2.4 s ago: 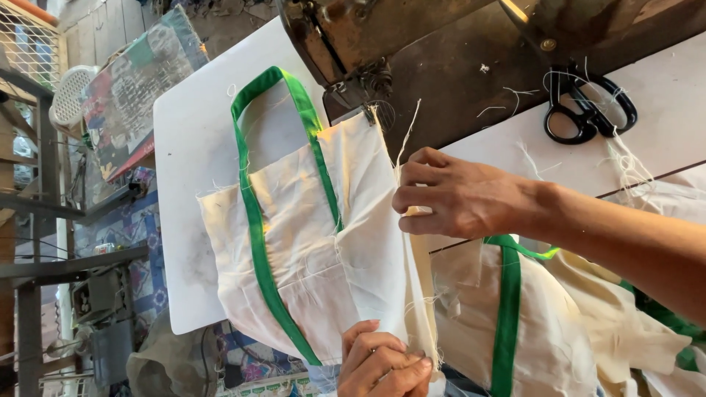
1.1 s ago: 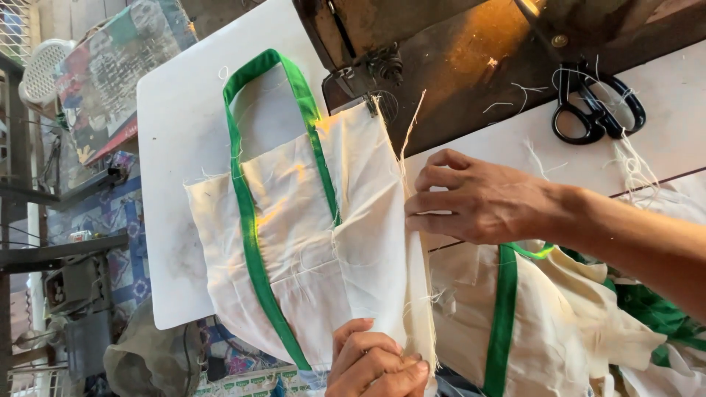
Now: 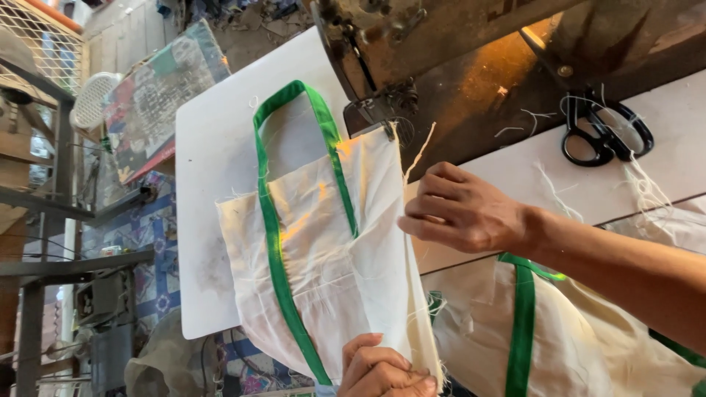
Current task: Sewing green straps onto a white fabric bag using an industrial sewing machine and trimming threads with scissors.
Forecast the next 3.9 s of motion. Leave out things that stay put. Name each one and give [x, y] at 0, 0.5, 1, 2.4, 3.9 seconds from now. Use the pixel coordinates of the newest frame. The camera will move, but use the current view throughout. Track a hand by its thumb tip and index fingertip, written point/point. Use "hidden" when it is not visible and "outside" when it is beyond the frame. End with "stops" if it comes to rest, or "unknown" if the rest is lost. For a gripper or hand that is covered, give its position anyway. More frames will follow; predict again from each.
white fabric bag with green straps: [329, 254] [307, 259] [302, 267] [314, 262] [312, 263]
left hand: [425, 367]/[435, 384] [378, 359]/[392, 379] [367, 358]/[381, 382] [420, 358]/[395, 326] [378, 366]/outside
right hand: [412, 218]/[404, 218] [404, 219]/[406, 216] [402, 221]/[399, 216] [413, 228]/[408, 222] [411, 237]/[406, 230]

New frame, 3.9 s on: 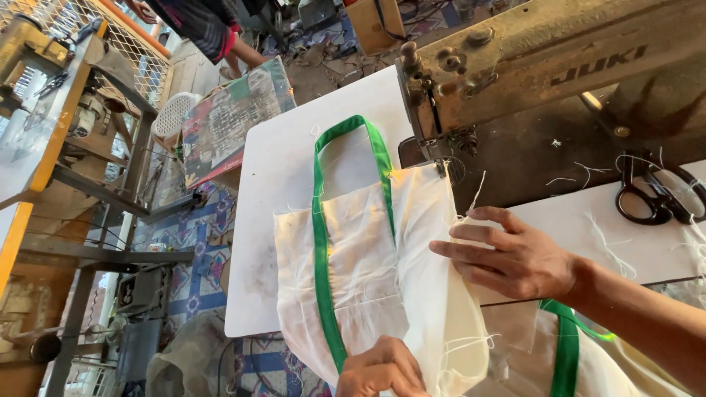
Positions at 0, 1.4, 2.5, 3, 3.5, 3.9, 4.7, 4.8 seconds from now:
white fabric bag with green straps: [370, 276] [371, 272] [361, 257] [363, 253] [364, 254] [368, 226] [363, 205] [363, 209]
left hand: [427, 376]/outside [414, 252]/[414, 234] [436, 249]/[437, 222] [436, 267]/[451, 224] [441, 273]/[453, 222] [436, 241]/[446, 197] [444, 222]/[437, 184] [444, 233]/[441, 186]
right hand: [461, 266]/[457, 259] [461, 261]/[464, 272] [472, 270]/[469, 281] [466, 262]/[466, 269] [466, 252]/[470, 263] [460, 215]/[467, 230] [450, 186]/[460, 194] [451, 187]/[465, 197]

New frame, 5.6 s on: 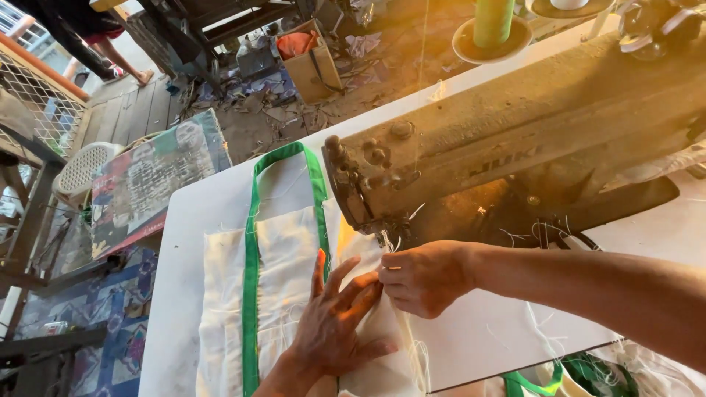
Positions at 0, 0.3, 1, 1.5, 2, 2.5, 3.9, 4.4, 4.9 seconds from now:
white fabric bag with green straps: [300, 300] [298, 304] [306, 311] [302, 312] [304, 312] [302, 313] [313, 244] [344, 240] [309, 297]
left hand: [397, 343]/[381, 289] [410, 359]/[382, 281] [405, 353]/[387, 277] [407, 353]/[389, 284] [405, 354]/[390, 283] [406, 355]/[390, 281] [360, 300]/[372, 284] unknown
right hand: [391, 293]/[405, 289] [415, 305]/[393, 288] [412, 305]/[395, 275] [418, 309]/[405, 292] [421, 330]/[406, 309] [414, 313]/[401, 278] [415, 309]/[406, 274] [423, 311]/[412, 282] [417, 316]/[403, 275]

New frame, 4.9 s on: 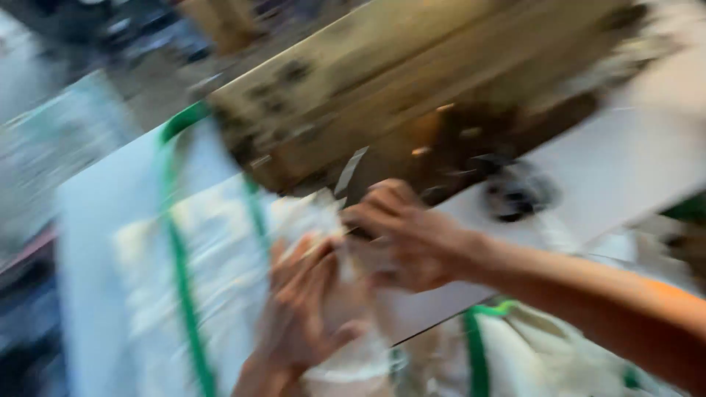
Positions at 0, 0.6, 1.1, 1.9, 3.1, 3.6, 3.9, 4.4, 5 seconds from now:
white fabric bag with green straps: [237, 292] [235, 311] [236, 307] [238, 306] [233, 286] [231, 280] [234, 284] [232, 293] [241, 297]
left hand: [363, 334]/[334, 260] [359, 334]/[332, 258] [359, 335]/[333, 261] [358, 335]/[333, 258] [353, 311]/[322, 233] [349, 301]/[323, 227] [353, 303]/[326, 231] [351, 318]/[327, 245] [337, 338]/[334, 262]
right hand: [361, 288]/[341, 246] [355, 295]/[344, 251] [356, 316]/[343, 250] [358, 314]/[337, 248] [349, 275]/[325, 223] [344, 266]/[326, 212] [370, 313]/[355, 265] [427, 394]/[408, 307] outside

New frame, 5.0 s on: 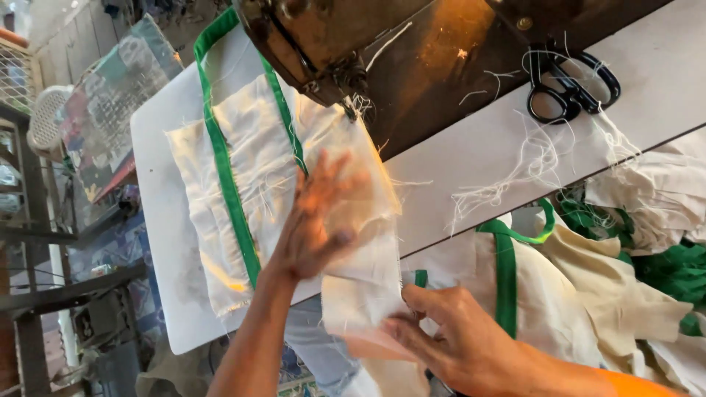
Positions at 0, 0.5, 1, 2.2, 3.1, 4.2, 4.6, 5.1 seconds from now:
white fabric bag with green straps: [278, 198] [277, 198] [273, 199] [267, 189] [260, 187] [252, 134] stops
left hand: [364, 236]/[364, 174] [338, 239]/[344, 239] [345, 242]/[350, 241] [360, 200]/[362, 172] [376, 218]/[366, 171] [349, 164]/[347, 142] [357, 167]/[351, 169] [356, 163]/[355, 159]
right hand: [389, 325]/[428, 331] [402, 224]/[399, 210] [393, 223]/[397, 226] [383, 230]/[387, 226] [384, 232]/[381, 226] [351, 159]/[368, 158] [353, 154]/[365, 158] [392, 199]/[369, 166]

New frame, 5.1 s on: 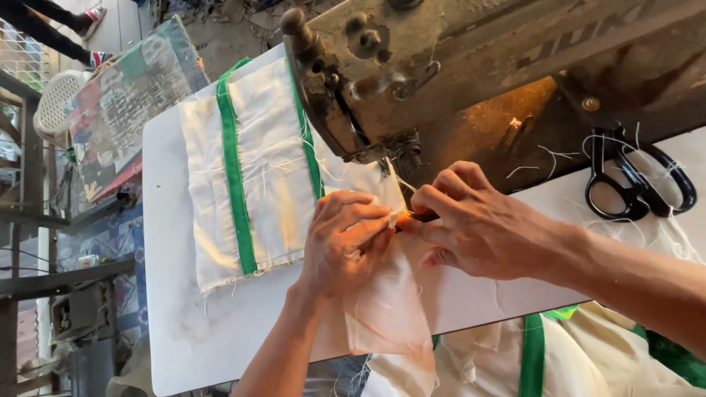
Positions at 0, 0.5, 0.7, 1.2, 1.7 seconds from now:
left hand: [391, 224]/[391, 219] [398, 230]/[395, 224] [382, 247]/[392, 221] [385, 256]/[387, 218] [383, 250]/[387, 206]

